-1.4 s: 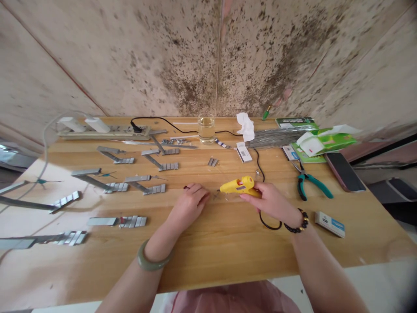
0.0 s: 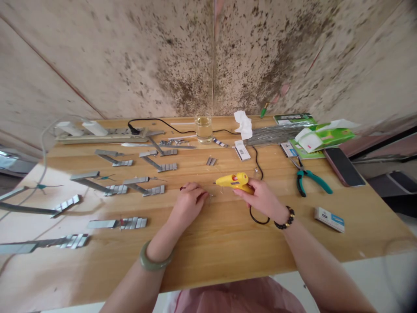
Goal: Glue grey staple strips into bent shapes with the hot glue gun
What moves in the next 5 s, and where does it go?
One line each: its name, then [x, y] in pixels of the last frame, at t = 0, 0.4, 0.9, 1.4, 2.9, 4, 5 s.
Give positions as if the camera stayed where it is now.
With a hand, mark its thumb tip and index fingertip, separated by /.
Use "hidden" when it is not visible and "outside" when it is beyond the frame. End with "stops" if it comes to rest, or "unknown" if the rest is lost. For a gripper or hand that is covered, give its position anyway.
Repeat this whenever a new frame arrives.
yellow hot glue gun: [235, 181] [232, 189] stops
right hand: [235, 190]/[236, 187] [235, 197]/[235, 194] [234, 200]/[233, 195] [234, 199]/[236, 196] stops

